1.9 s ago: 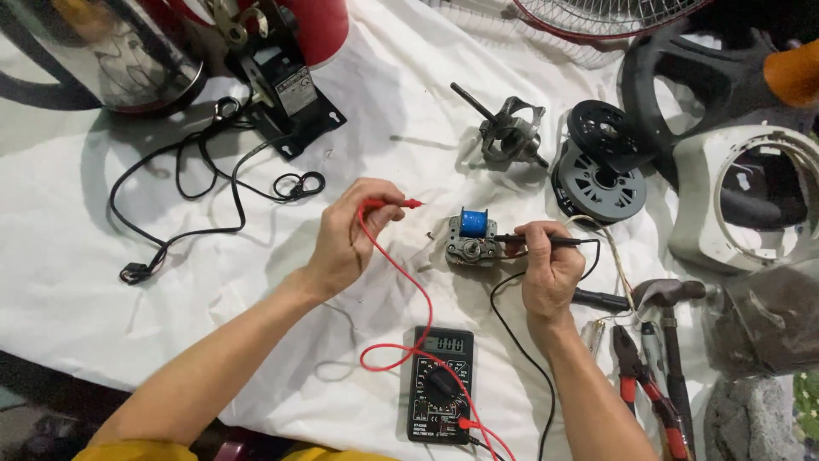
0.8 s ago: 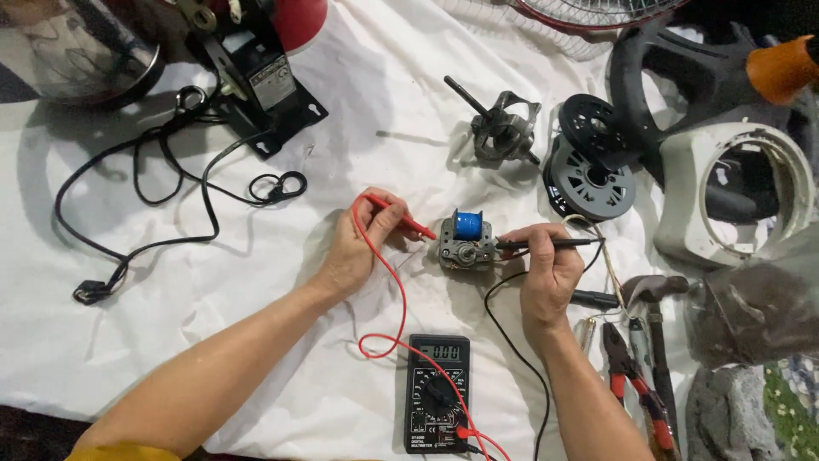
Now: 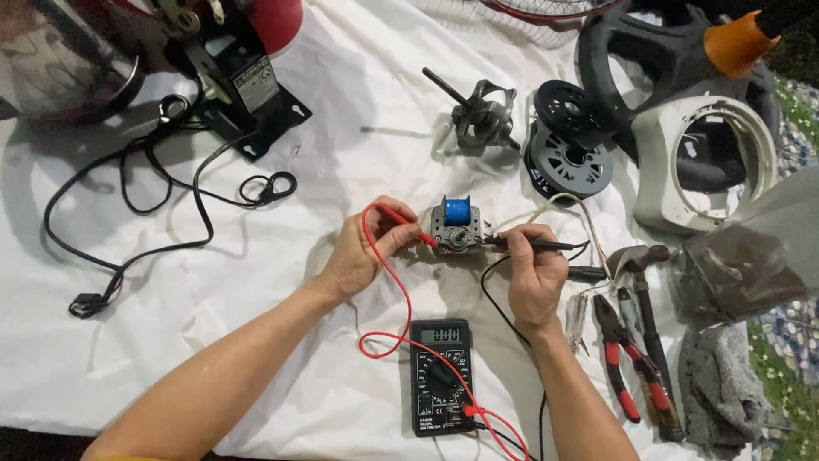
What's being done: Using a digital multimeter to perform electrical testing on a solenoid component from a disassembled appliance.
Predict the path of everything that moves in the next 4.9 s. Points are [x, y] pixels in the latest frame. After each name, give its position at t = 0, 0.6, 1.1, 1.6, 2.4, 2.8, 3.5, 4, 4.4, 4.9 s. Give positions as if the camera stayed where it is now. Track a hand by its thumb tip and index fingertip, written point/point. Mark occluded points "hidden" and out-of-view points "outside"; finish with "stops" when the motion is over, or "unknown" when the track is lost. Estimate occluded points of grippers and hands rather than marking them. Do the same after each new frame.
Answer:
red test probe: [407, 224] [396, 214] [407, 181] [404, 184] [410, 187] [409, 188] [411, 191] stops
black test probe: [530, 243] [531, 244] [522, 244] [512, 185] [516, 192] stops
left hand: [422, 225]/[417, 220] [416, 216]/[415, 212] [420, 176]/[424, 181] [415, 176]/[420, 186] [428, 183]/[434, 187] [425, 181]/[430, 188] [431, 184]/[431, 194] [434, 189]/[431, 199] stops
right hand: [515, 230]/[504, 236] [517, 233]/[512, 232] [507, 235]/[502, 229] [499, 179]/[495, 190] [502, 185]/[494, 198] stops

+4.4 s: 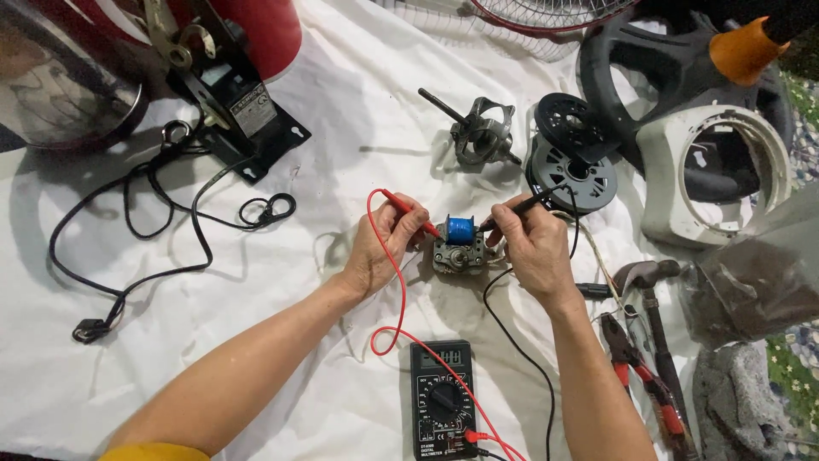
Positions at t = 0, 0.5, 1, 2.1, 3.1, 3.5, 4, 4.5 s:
red test probe: [411, 214] [411, 214] [413, 216] [414, 219] [410, 217] [360, 168] [301, 130] [282, 254]
black test probe: [514, 210] [515, 211] [515, 213] [515, 221] [525, 264] [507, 383] [512, 431] [556, 336]
left hand: [432, 210]/[429, 219] [433, 211]/[429, 220] [434, 217]/[431, 225] [434, 217]/[431, 228] [430, 214]/[429, 226] [373, 159]/[380, 174] [315, 100]/[303, 139] [304, 258]/[292, 263]
right hand: [495, 205]/[489, 222] [496, 206]/[491, 222] [493, 207]/[490, 223] [491, 226]/[493, 227] [504, 265]/[487, 268] [475, 394]/[490, 386] [484, 435]/[477, 424] [536, 328]/[527, 334]

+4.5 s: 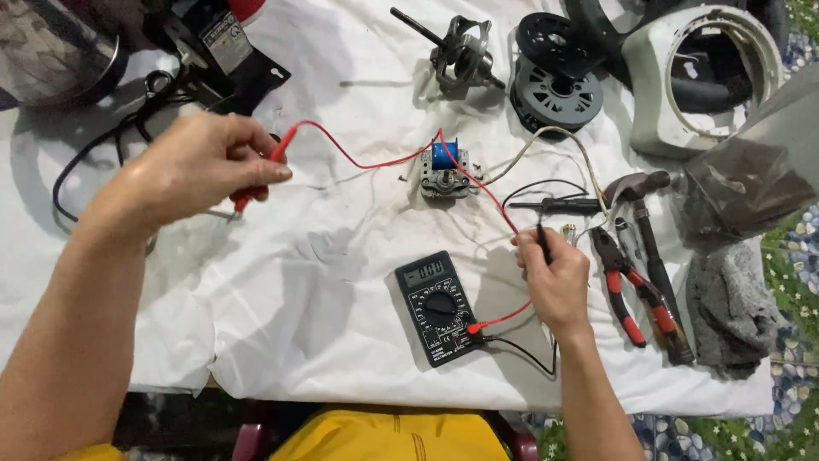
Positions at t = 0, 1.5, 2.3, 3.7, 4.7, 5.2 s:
red test probe: [265, 169] [340, 269] [177, 177] [376, 148] [380, 128] [384, 124]
black test probe: [543, 243] [480, 304] [521, 289] [523, 148] [499, 135] [507, 132]
left hand: [287, 173]/[276, 179] [357, 271]/[347, 278] [206, 170]/[193, 164] [374, 139]/[382, 143] [378, 107]/[387, 125] [383, 108]/[391, 124]
right hand: [523, 237]/[516, 245] [409, 341]/[462, 282] [505, 294]/[495, 277] [518, 141]/[514, 141] [495, 120]/[488, 133] [507, 119]/[495, 132]

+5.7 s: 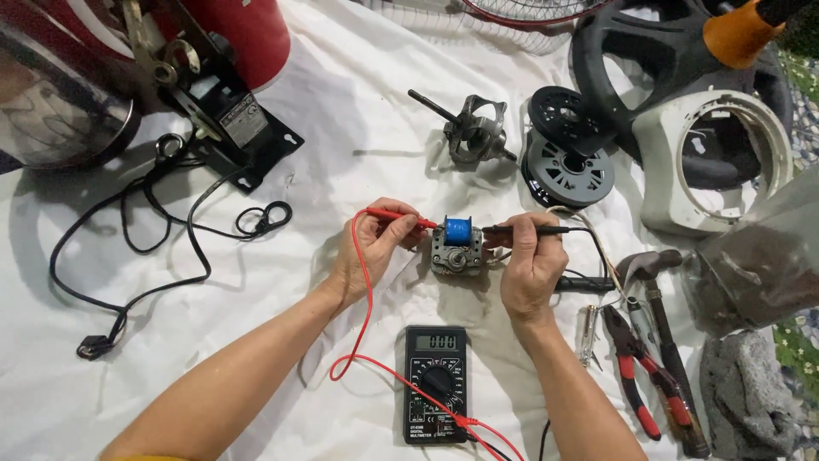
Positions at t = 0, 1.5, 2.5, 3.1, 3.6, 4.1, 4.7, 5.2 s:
black test probe: [525, 229] [522, 235] stops
right hand: [528, 215]/[511, 227] [517, 218]/[507, 231] [514, 221]/[499, 239] [513, 225]/[498, 244] [517, 220]/[504, 235] [515, 219]/[503, 233] [518, 221]/[503, 239] [517, 222]/[502, 240]

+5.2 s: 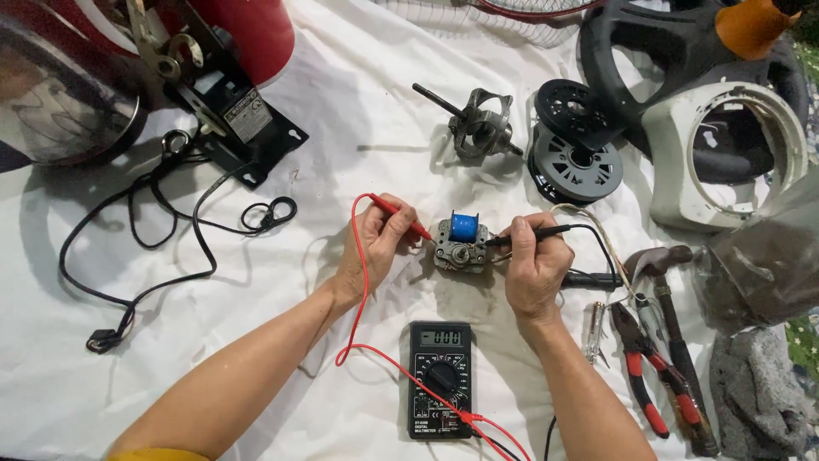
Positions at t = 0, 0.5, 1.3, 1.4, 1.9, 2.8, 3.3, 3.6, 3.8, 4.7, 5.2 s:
left hand: [414, 207]/[417, 220] [420, 210]/[422, 222] [432, 221]/[434, 225] [433, 223]/[435, 225] [434, 226]/[437, 223] [422, 211]/[427, 224] [427, 212]/[430, 210] stops

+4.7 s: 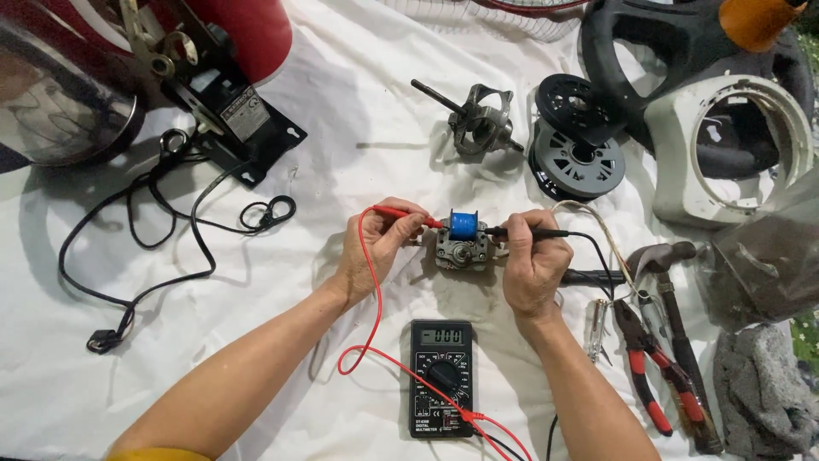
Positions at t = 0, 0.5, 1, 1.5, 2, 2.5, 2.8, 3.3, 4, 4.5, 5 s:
left hand: [427, 213]/[430, 213] [428, 213]/[431, 210] [427, 211]/[430, 207] [427, 211]/[430, 208] [429, 215]/[432, 214] [427, 214]/[431, 212] [425, 212]/[429, 211] [428, 212]/[431, 214] [430, 216]/[432, 220] [434, 224]/[436, 223] [439, 227]/[441, 223]
right hand: [520, 214]/[507, 230] [517, 214]/[506, 227] [520, 213]/[507, 227] [517, 213]/[506, 226] [517, 216]/[503, 233] [517, 215]/[504, 230] [520, 214]/[507, 228] [517, 215]/[503, 232] [517, 218]/[502, 237] [503, 222]/[494, 233] [500, 222]/[491, 235]

